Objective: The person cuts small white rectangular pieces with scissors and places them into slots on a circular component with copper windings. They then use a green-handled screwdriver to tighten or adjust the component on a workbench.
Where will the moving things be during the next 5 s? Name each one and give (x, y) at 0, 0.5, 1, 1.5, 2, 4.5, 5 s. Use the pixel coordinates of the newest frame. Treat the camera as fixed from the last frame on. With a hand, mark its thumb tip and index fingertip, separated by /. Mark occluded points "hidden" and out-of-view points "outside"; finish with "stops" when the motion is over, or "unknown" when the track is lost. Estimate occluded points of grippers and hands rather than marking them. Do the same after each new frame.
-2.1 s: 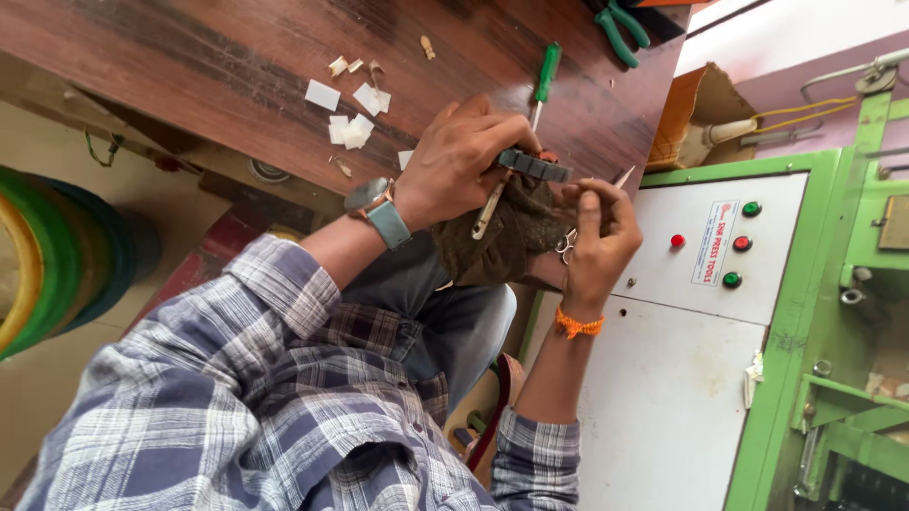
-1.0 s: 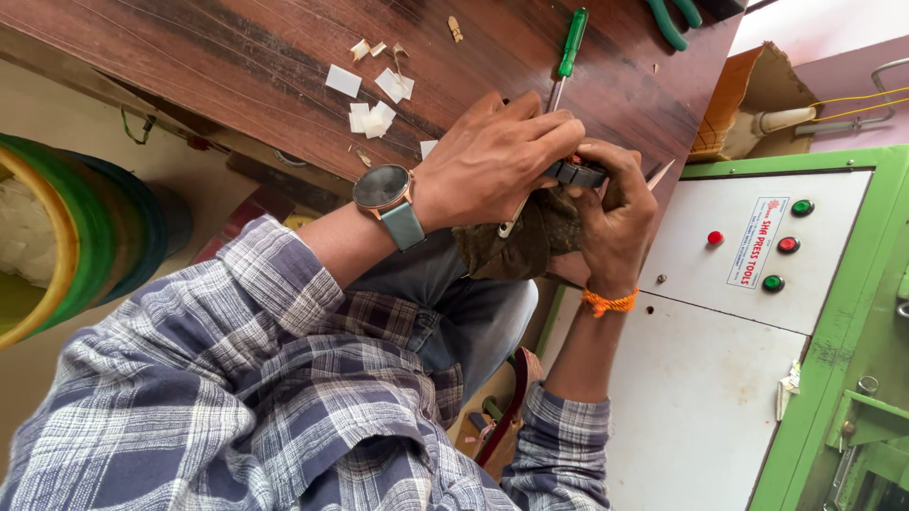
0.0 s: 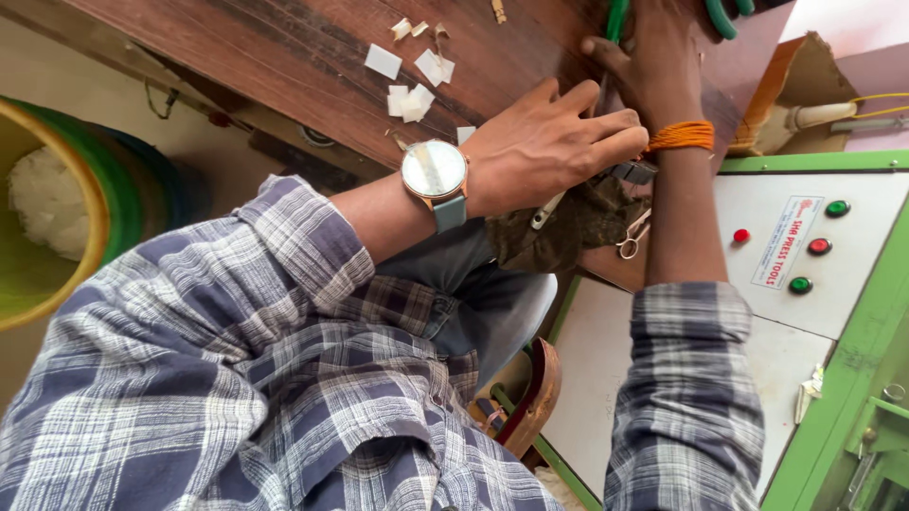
circular stator with copper windings and shaft: (629, 172) (632, 168) (637, 159) (640, 158) (647, 161) (597, 145) (597, 145)
green-handled screwdriver: (614, 31) (760, 242) (695, 222) (684, 213) (666, 219) (624, 146) (624, 146)
left hand: (587, 152)/(633, 141) (592, 145)/(637, 130) (592, 135)/(656, 108) (585, 150)/(661, 109) (615, 148)/(661, 113) (396, 45)/(379, 31) unknown
right hand: (563, 24)/outside (754, 236)/outside (674, 205)/(816, 219) (667, 180)/(739, 199) (657, 209)/(699, 220) (684, 291)/(681, 280) (656, 312)/(654, 301)

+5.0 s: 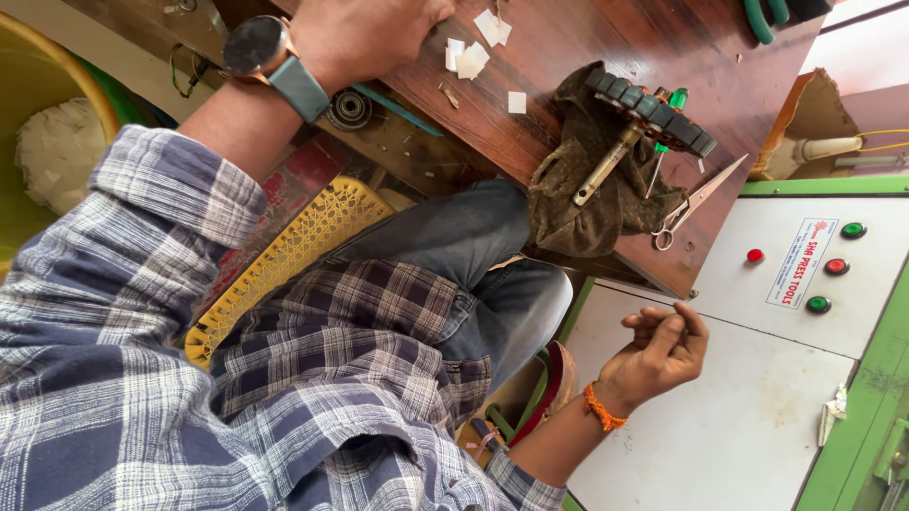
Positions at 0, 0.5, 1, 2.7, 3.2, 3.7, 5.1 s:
small white rectangular piece: hidden hidden hidden hidden hidden (421, 45) (481, 313)
right hand: (679, 317)/(676, 305) (492, 308)/(479, 301) outside/(464, 495) (468, 456)/(456, 442) (430, 479)/(432, 445) (549, 434)/(523, 413) (671, 460)/(632, 495)

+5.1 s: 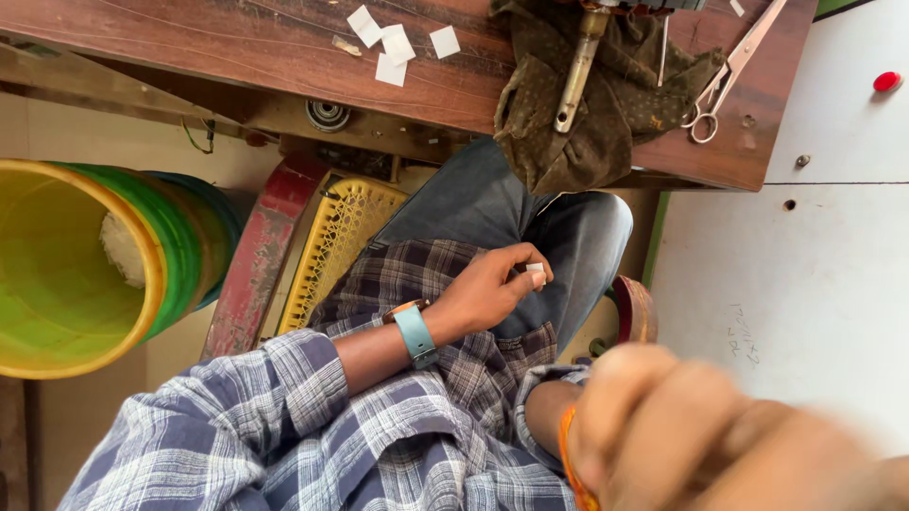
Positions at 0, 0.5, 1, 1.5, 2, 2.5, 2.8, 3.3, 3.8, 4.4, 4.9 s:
metal scissors: (731, 68) (731, 68) (731, 68) (745, 62) (747, 179) (796, 254) (787, 239) (865, 230) (624, 216) (627, 212) (611, 206)
small white rectangular piece: (535, 271) (547, 286) (604, 288) (632, 225) (653, 213) (656, 243) (665, 220) (685, 172) (639, 157) (636, 161) (616, 162)
left hand: (544, 276)/(547, 276) (555, 279)/(560, 290) (605, 285)/(615, 299) (627, 220)/(629, 217) (653, 211)/(649, 202) (652, 245)/(647, 226) (648, 242)/(651, 219) (668, 189)/(699, 146) (647, 144)/(650, 124) (652, 140)/(646, 126) (632, 136)/(630, 126)
right hand: (775, 467)/(736, 497) outside/(777, 497) (800, 497)/(782, 486) (693, 142)/(705, 120) (731, 231)/(811, 183) (669, 260)/(687, 236) (652, 249)/(684, 235) (685, 191)/(728, 193) (580, 325)/(543, 246) (573, 323)/(548, 242) (552, 314)/(545, 256)

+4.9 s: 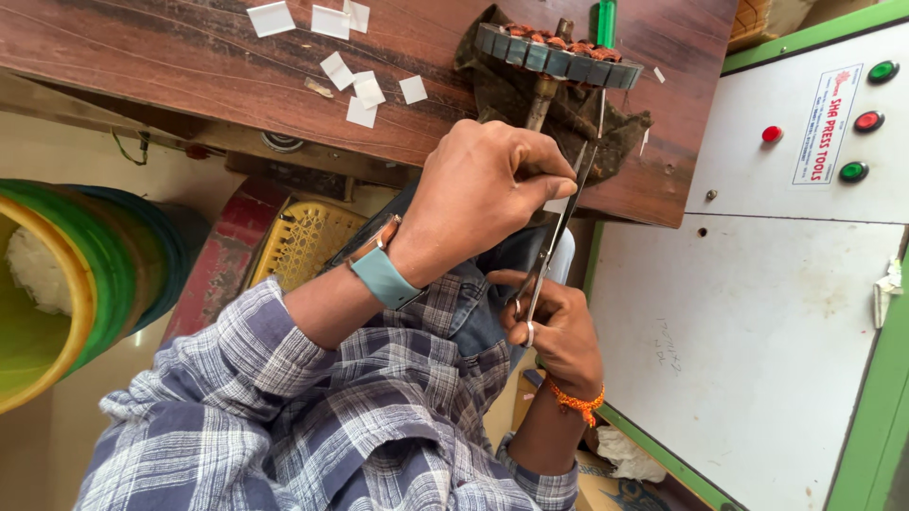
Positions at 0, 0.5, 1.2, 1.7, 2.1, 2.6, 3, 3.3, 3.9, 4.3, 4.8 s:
metal scissors: (554, 238) (552, 246) (555, 274) (674, 300) (665, 293) (656, 288) (648, 280) (667, 286) (674, 301) (686, 261) (556, 239)
small white rectangular piece: (558, 203) (555, 207) (571, 234) (551, 199) (558, 286) hidden hidden hidden (577, 280) (570, 249) (559, 206)
left hand: (571, 183)/(569, 173) (566, 182)/(555, 181) (584, 213)/(569, 207) (575, 209)/(577, 205) (553, 289)/(558, 269) (568, 287)/(565, 279) (568, 291)/(573, 285) (580, 290)/(587, 283) (581, 294)/(583, 278) (583, 276)/(585, 269) (560, 196)/(560, 180)
right hand: (503, 336)/(495, 280) (506, 340)/(499, 283) (510, 366)/(489, 304) (630, 357)/(602, 283) (573, 288)/(594, 257) (565, 294)/(581, 270) (567, 292)/(578, 268) (581, 286)/(598, 261) (571, 286)/(602, 267) (576, 243)/(608, 230) (511, 325)/(491, 259)

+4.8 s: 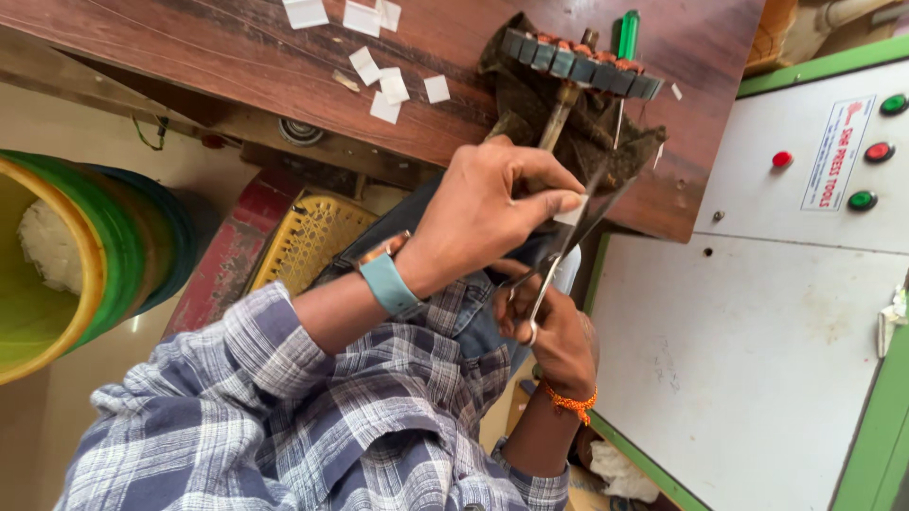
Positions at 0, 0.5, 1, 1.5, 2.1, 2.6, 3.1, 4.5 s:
metal scissors: (565, 244) (545, 257) (548, 262) (554, 264) (574, 274) (541, 262) (541, 267) (682, 121)
small white rectangular piece: (571, 212) (546, 222) (553, 227) (554, 218) (588, 215) (555, 224) (551, 231) (547, 233)
left hand: (573, 202)/(573, 186) (545, 208)/(543, 202) (557, 210)/(555, 205) (549, 195)/(546, 200) (574, 210)/(596, 173) (554, 215)/(551, 215) (549, 216)/(548, 223) (541, 232)/(534, 224)
right hand: (516, 327)/(498, 262) (516, 358)/(491, 298) (508, 365)/(493, 304) (509, 346)/(506, 302) (542, 377)/(503, 297) (508, 378)/(480, 302) (517, 375)/(483, 305) (600, 243)/(613, 202)

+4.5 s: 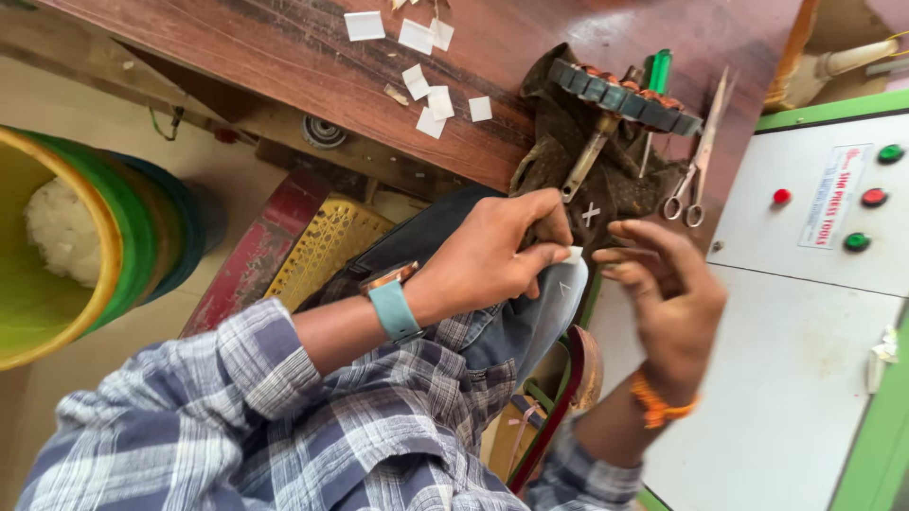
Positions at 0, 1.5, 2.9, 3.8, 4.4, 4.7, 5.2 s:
small white rectangular piece: (574, 255) hidden (659, 301) (610, 290) (609, 307) (608, 315) (607, 328)
left hand: (568, 254)/(561, 246) (599, 289)/(594, 277) (648, 313)/(649, 296) (601, 308)/(598, 281) (593, 296)/(582, 278) (593, 308)/(587, 285) (598, 339)/(610, 314)
right hand: (621, 268)/(634, 230) (605, 287)/(606, 279) (647, 301)/(663, 310) (596, 289)/(621, 279) (595, 284)/(596, 276) (585, 294)/(607, 293) (614, 324)/(599, 316)

